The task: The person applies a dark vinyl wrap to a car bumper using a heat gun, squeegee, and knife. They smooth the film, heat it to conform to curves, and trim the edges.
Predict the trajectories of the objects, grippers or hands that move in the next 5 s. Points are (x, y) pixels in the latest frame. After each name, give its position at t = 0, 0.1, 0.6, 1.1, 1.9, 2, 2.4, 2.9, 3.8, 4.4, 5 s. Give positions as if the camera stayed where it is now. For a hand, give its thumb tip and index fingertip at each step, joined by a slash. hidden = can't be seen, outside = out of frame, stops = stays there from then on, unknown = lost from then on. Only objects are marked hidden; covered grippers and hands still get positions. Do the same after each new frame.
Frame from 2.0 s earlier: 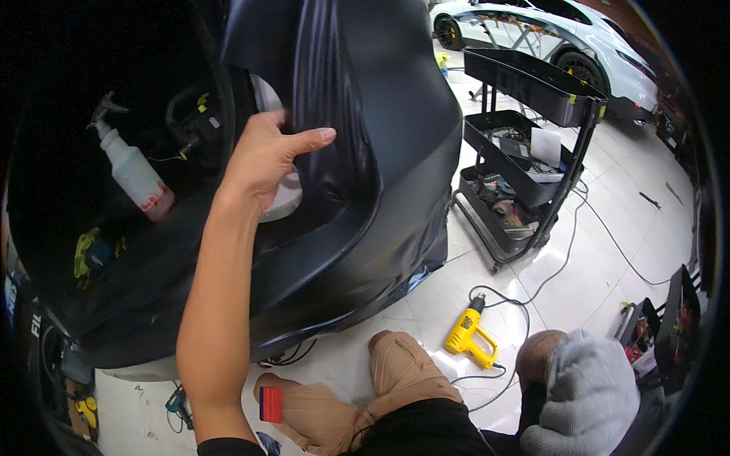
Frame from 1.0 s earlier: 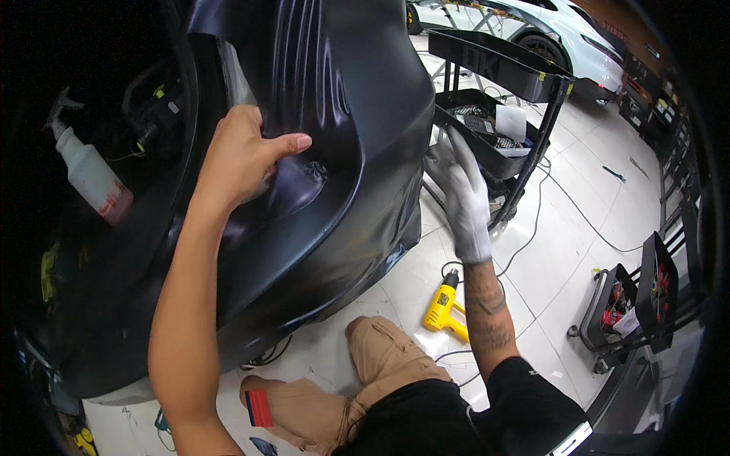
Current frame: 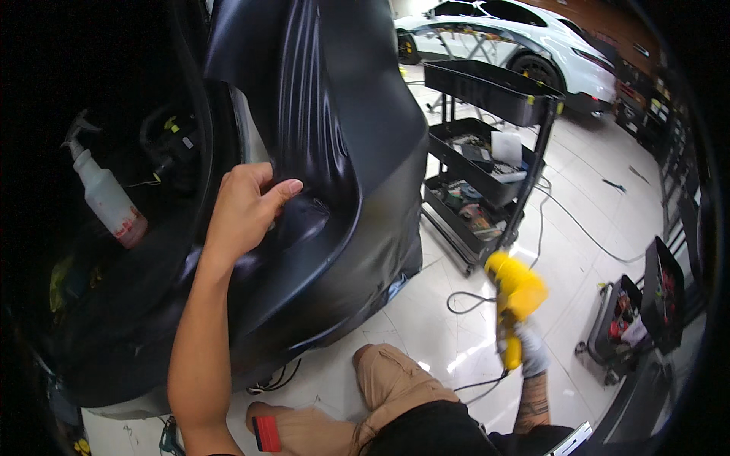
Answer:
yellow heat gun: (517, 294) (550, 285) (581, 344) (567, 332) (588, 298) (575, 313) (532, 329) (537, 325) (435, 337) (426, 338) (426, 338)
dark vinyl wrap film: (325, 217) (328, 229) (323, 244) (322, 241) (317, 238) (318, 239) (304, 244) (325, 227) (330, 197) (334, 218) (318, 250)
left hand: (299, 183)/(276, 203) (300, 183)/(277, 205) (297, 177)/(272, 199) (297, 171)/(275, 199) (290, 166)/(279, 189) (290, 167)/(280, 188) (260, 147)/(272, 166) (290, 181)/(281, 187) (305, 154)/(289, 149) (307, 149)/(285, 151) (313, 141)/(281, 115)
right hand: (516, 327)/(505, 315) (561, 326)/(537, 309) (598, 361)/(566, 321) (573, 344)/(545, 301) (555, 338)/(533, 291) (554, 338)/(533, 291) (552, 337)/(531, 290) (545, 360)/(529, 331) (428, 358)/(435, 348) (407, 259)/(403, 245) (280, 444)/(253, 426)

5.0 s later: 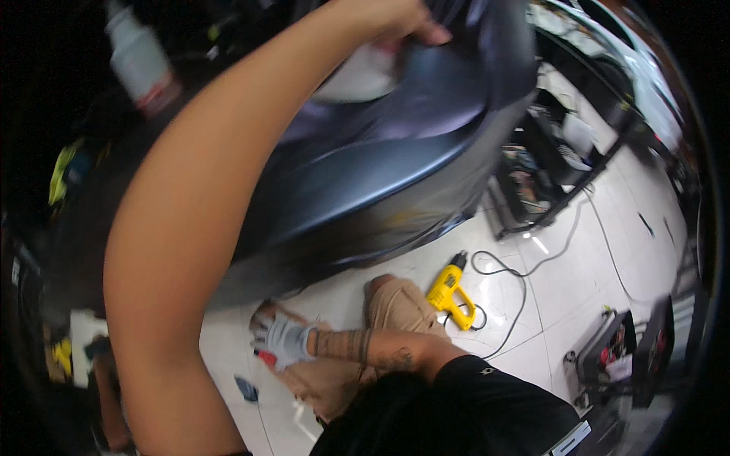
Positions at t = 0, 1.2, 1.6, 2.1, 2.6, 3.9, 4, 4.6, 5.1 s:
red squeegee with blue edge: (266, 358) (277, 326) stops
dark vinyl wrap film: (399, 154) (429, 125) (434, 117) (432, 113) (429, 114) (427, 150) (425, 150) (445, 129) (441, 145)
left hand: (437, 36)/outside (436, 45)/(397, 27) (457, 30)/(416, 27) (469, 5)/(436, 5) (461, 11)/(421, 9) (398, 113)/(428, 96) (399, 119)/(427, 97) (402, 127)/(431, 100) (393, 126)/(425, 99)
right hand: (274, 367)/(249, 341) (473, 34)/outside (472, 33)/outside (476, 13)/outside (486, 122)/(479, 94) (459, 96)/(431, 64) (464, 97)/(431, 63) (505, 180)/(468, 148) (496, 166)/(470, 102)

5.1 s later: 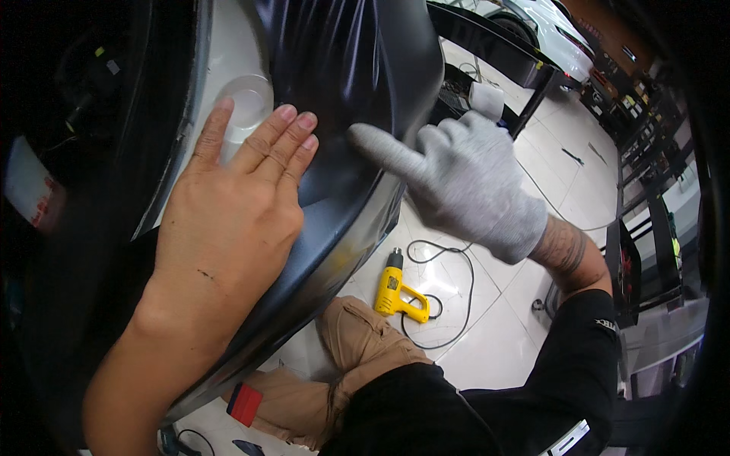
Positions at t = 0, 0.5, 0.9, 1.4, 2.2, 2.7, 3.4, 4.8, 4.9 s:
red squeegee with blue edge: (244, 404) (244, 404) (244, 404) (244, 404) (244, 404) (244, 404) (244, 404) (296, 420) (307, 418)
dark vinyl wrap film: (336, 188) (341, 163) (338, 183) (323, 132) (295, 242) (289, 219) (289, 225) (286, 246) (281, 243)
left hand: (272, 189)/(304, 138) (278, 186)/(312, 135) (277, 203)/(308, 146) (364, 235)/(352, 149) (331, 144)/(323, 122) (272, 121)/(275, 105) (260, 151)/(254, 144) (230, 447)/(239, 375) (222, 451)/(233, 352)
right hand: (408, 185)/(360, 124) (367, 236)/(321, 173) (416, 143)/(356, 134) (412, 139)/(346, 134) (370, 226)/(361, 200) (344, 227)/(316, 171) (342, 217)/(305, 168) (361, 167)/(313, 152) (359, 169)/(316, 153)

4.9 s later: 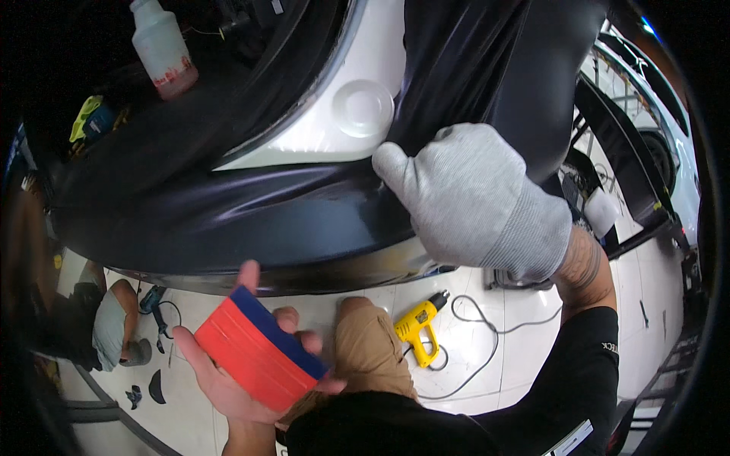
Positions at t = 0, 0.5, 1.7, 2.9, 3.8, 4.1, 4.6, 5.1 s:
red squeegee with blue edge: (260, 350) (368, 231) (347, 231) (226, 217) (153, 219) (106, 216) (163, 221) (112, 225)
dark vinyl wrap film: (336, 217) (368, 205) (358, 243) (310, 222) (283, 224) (291, 218) (306, 215) (304, 223)
left hand: (183, 321)/(247, 267) (332, 239)/(339, 213) (319, 238)/(321, 216) (213, 225)/(221, 214) (148, 228)/(155, 208) (110, 228)/(115, 207) (146, 235)/(154, 218) (110, 244)/(110, 225)
right hand: (434, 198)/(405, 165) (403, 183)/(381, 146) (404, 166)/(380, 141) (426, 181)/(402, 153) (445, 178)/(405, 154) (443, 183)/(407, 158) (430, 188)/(401, 156) (417, 184)/(393, 152)

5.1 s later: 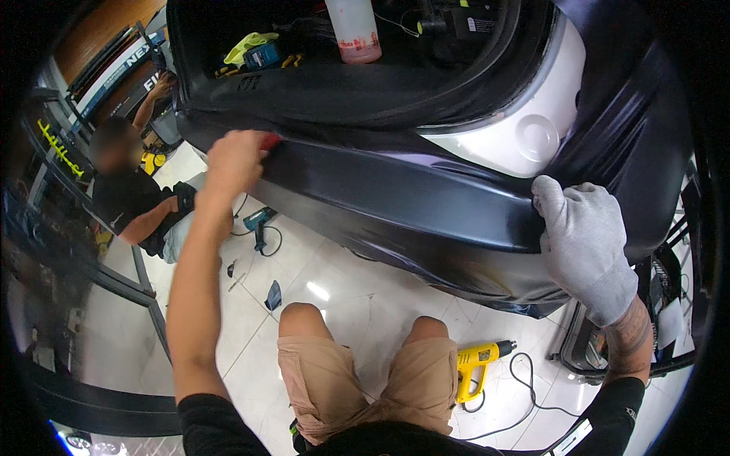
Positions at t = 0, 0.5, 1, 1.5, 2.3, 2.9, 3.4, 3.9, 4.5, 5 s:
red squeegee with blue edge: (269, 141) (290, 135) (282, 131) (270, 121) (247, 103) (322, 189) (333, 147) (328, 152) (369, 164) (321, 154)
dark vinyl wrap film: (456, 217) (459, 208) (458, 207) (453, 209) (457, 208) (456, 215) (456, 206) (451, 209) (442, 217) (411, 207)
left hand: (254, 157)/(262, 143) (292, 132)/(299, 115) (294, 137)/(298, 126) (308, 127)/(295, 123) (289, 115)/(325, 100) (389, 192)/(396, 181) (321, 153)/(332, 146) (314, 158)/(324, 152) (346, 167)/(367, 157) (300, 159)/(316, 153)
right hand: (554, 224)/(546, 189) (552, 219)/(546, 186) (549, 218)/(545, 184) (554, 223)/(550, 189) (553, 222)/(548, 191) (559, 239)/(551, 206) (551, 226)/(552, 208) (554, 231)/(552, 212) (572, 248)/(555, 204) (569, 236)/(563, 203)

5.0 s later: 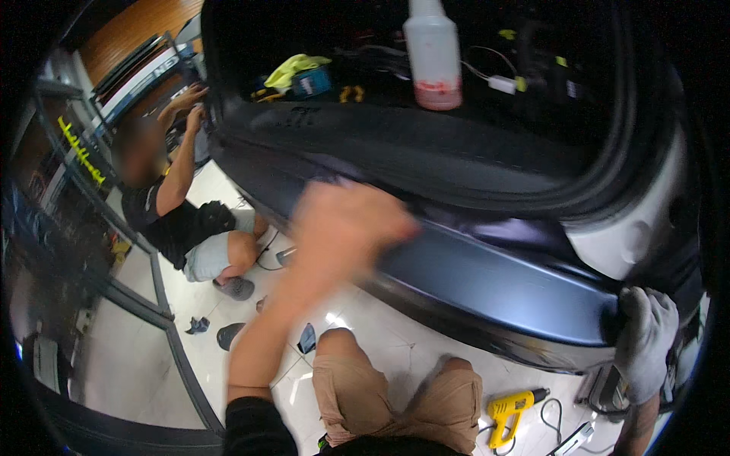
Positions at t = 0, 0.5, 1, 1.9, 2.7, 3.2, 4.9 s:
red squeegee with blue edge: (407, 229) (278, 175) (302, 206) hidden hidden hidden (391, 316)
dark vinyl wrap film: (490, 285) (457, 274) (456, 268) (420, 258) (428, 262) (427, 259) (480, 281)
left hand: (382, 233)/(401, 227) (275, 179)/(280, 174) (293, 212)/(302, 198) (298, 178)/(300, 168) (298, 182)/(302, 175) (306, 165)/(310, 163) (353, 210)/(346, 202)
right hand: (632, 319)/(634, 292) (656, 327)/(661, 304) (661, 325)/(664, 302) (661, 341)/(665, 321) (658, 331)/(661, 309) (657, 323)/(659, 296) (637, 338)/(639, 310)

